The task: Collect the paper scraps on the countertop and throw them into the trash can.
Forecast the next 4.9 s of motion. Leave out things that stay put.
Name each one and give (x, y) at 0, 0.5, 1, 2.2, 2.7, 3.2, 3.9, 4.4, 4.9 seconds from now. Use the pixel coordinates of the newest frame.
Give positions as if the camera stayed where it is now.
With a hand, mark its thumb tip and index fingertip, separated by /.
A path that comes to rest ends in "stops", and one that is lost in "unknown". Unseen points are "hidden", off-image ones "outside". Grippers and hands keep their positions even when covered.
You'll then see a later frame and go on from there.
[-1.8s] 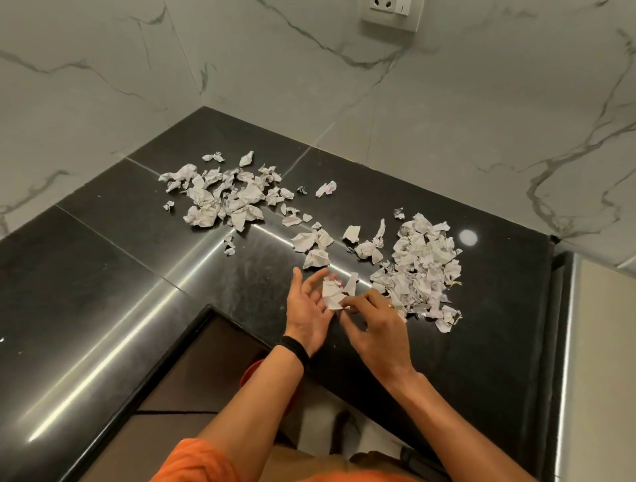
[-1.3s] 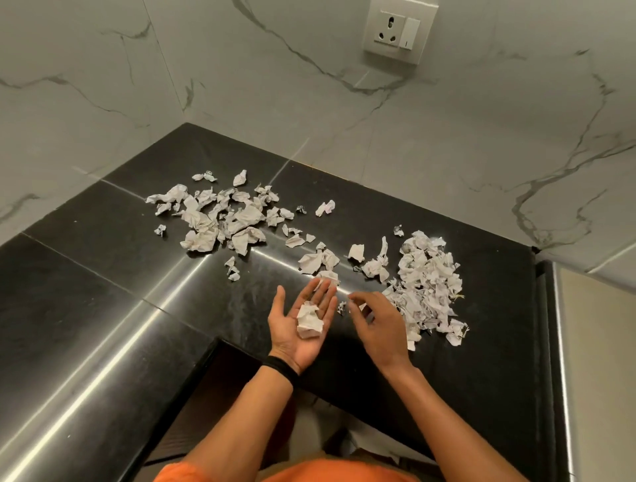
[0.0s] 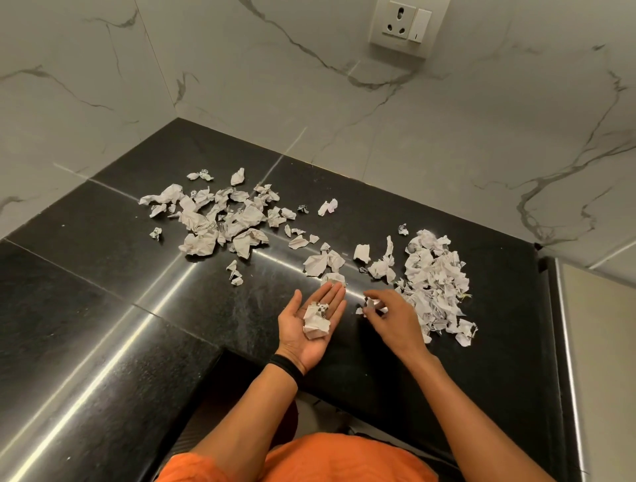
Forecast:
handful of white paper scraps: (316, 321) (317, 321) (332, 318) (311, 320) (293, 322) (305, 310) (348, 315) (365, 319) (370, 330)
left hand: (304, 292)/(334, 292) (304, 290)/(333, 293) (320, 288)/(347, 290) (296, 292)/(323, 293) (278, 296)/(303, 295) (297, 283)/(322, 286) (341, 293)/(360, 299) (360, 297)/(378, 306) (369, 302)/(386, 305)
right hand: (365, 307)/(363, 294) (377, 306)/(375, 288) (363, 297)/(360, 291) (341, 281)/(334, 271) (339, 281)/(340, 278) (314, 299)/(315, 290) (404, 351)/(411, 337) (408, 335)/(410, 329) (374, 320)/(376, 313)

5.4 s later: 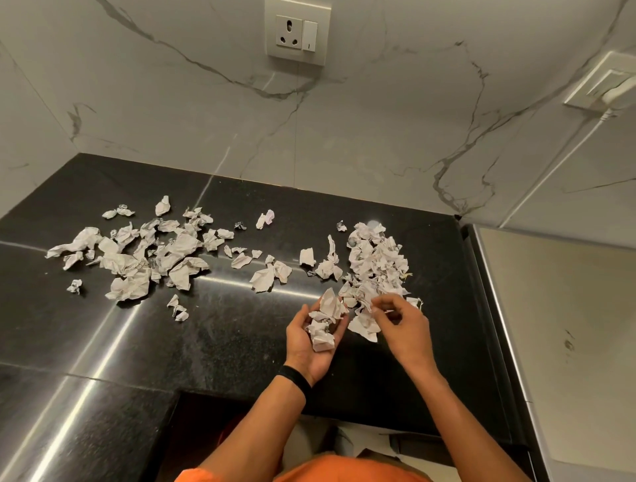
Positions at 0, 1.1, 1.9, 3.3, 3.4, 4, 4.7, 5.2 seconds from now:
handful of white paper scraps: (325, 321) (315, 320) (311, 319) (308, 324) (308, 324) (308, 325) (308, 327) (302, 326)
left hand: (312, 306)/(331, 301) (298, 305)/(320, 303) (298, 305)/(319, 302) (298, 307)/(321, 305) (297, 307)/(320, 304) (297, 307)/(321, 306) (296, 310)/(320, 309) (289, 310)/(312, 308)
right hand: (373, 309)/(371, 300) (372, 306)/(381, 292) (365, 320)/(368, 312) (357, 316)/(353, 310) (360, 323)/(360, 313) (350, 325)/(350, 318) (354, 319)/(352, 307) (351, 326)/(354, 321)

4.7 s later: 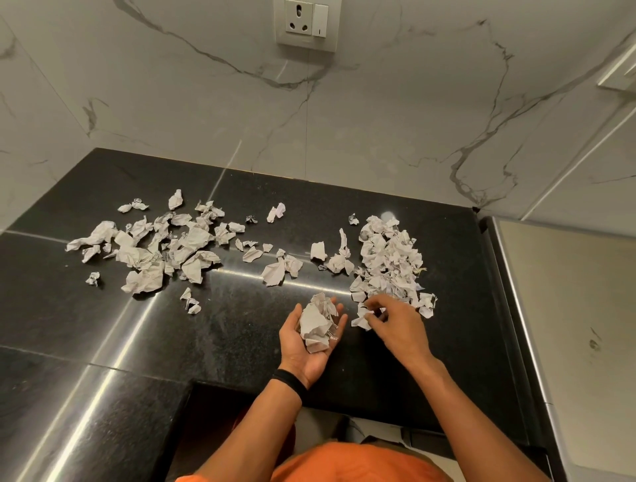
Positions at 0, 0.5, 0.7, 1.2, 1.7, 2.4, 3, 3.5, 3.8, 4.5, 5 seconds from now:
handful of white paper scraps: (318, 322) (312, 322) (315, 321) (312, 316) (295, 329) (257, 451) (259, 458) (258, 447) (254, 457) hidden hidden
left hand: (306, 305)/(330, 304) (299, 305)/(323, 303) (301, 305)/(325, 304) (298, 302)/(320, 300) (281, 312)/(306, 306) (244, 435)/(252, 412) (249, 466)/(261, 448) (245, 459)/(255, 443) (237, 469)/(244, 456) outside/(213, 479) (275, 408)/(295, 383)
right hand: (365, 315)/(363, 302) (362, 322)/(366, 317) (349, 310)/(353, 304) (337, 302)/(338, 297) (314, 299)/(305, 294) (249, 426)/(244, 412) (263, 447)/(256, 450) (267, 437)/(266, 437) (268, 446)/(264, 439) outside (321, 407)/(312, 396)

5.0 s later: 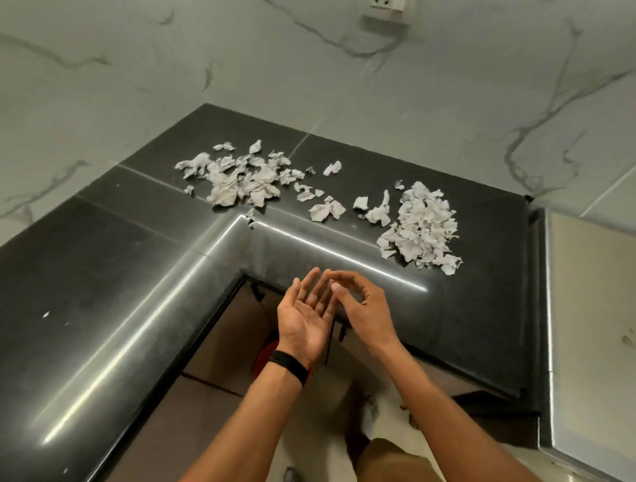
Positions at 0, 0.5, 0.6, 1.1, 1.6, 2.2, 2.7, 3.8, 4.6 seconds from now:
handful of white paper scraps: hidden hidden hidden (387, 237) (355, 237) (349, 236) (355, 231) (355, 223) (349, 219)
left hand: (301, 281)/(319, 275) (348, 237)/(361, 234) (349, 233)/(360, 232) (355, 218)/(366, 220) (353, 215)/(371, 218) (347, 215)/(364, 218) (352, 213)/(369, 217) (350, 206)/(366, 212) (343, 200)/(357, 205)
right hand: (335, 286)/(330, 276) (397, 251)/(396, 239) (396, 248)/(396, 236) (389, 242)/(394, 235) (391, 235)/(392, 230) (382, 227)/(384, 225) (391, 216)/(391, 213) (386, 215)/(390, 205) (356, 194)/(360, 188)

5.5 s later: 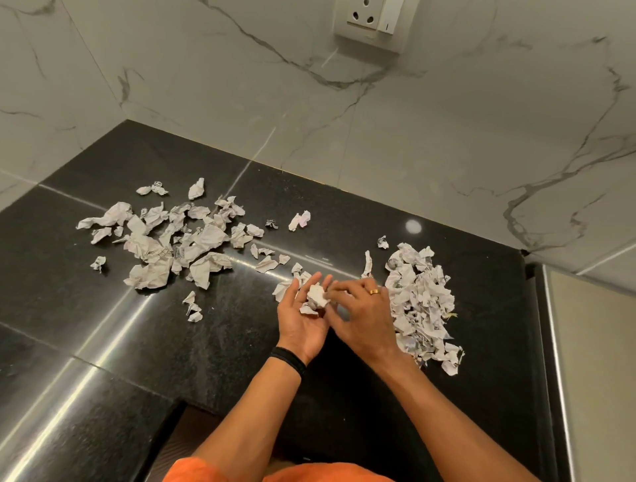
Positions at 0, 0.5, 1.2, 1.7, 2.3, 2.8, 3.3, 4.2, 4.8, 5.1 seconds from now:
handful of white paper scraps: (315, 300) (314, 308) (319, 313) (307, 317) (313, 313) (181, 349) (144, 363) (146, 353) (159, 342) (155, 352)
left hand: (301, 281)/(321, 280) (299, 286)/(318, 284) (309, 288)/(329, 289) (292, 294)/(315, 293) (297, 294)/(321, 287) (152, 341)/(179, 319) (109, 360)/(138, 336) (110, 351)/(134, 325) (132, 341)/(149, 313) (127, 352)/(145, 323)
right hand: (329, 305)/(327, 296) (354, 302)/(358, 286) (331, 297)/(335, 286) (342, 295)/(338, 291) (325, 316)/(324, 304) (203, 308)/(197, 298) (191, 319)/(187, 312) (191, 323)/(185, 317) (168, 323)/(161, 314) (185, 301)/(173, 292)

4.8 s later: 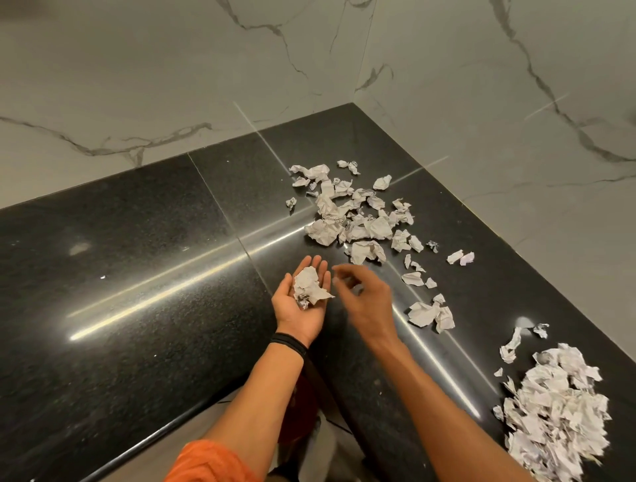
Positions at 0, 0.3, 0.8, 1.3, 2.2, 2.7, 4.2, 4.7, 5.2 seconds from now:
handful of white paper scraps: (309, 287) (303, 293) (306, 294) (319, 304) (271, 449) (281, 420) hidden hidden hidden
crumpled white paper scrap: (444, 318) (444, 318) (444, 318) (444, 318) (444, 318) (444, 318) (444, 318) (431, 334) (418, 301)
left hand: (294, 274)/(313, 261) (288, 280)/(307, 267) (295, 277)/(315, 266) (306, 288)/(326, 275) (263, 432)/(281, 426) (268, 412)/(282, 409) (295, 392)/(339, 394) (370, 305)/(397, 315) (372, 268)/(392, 283)
right hand: (335, 280)/(334, 270) (342, 269)/(335, 256) (310, 287)/(308, 276) (350, 291)/(341, 281) (290, 430)/(283, 423) (295, 416)/(289, 414) (369, 433)/(360, 415) (430, 341)/(429, 325) (420, 317)/(422, 312)

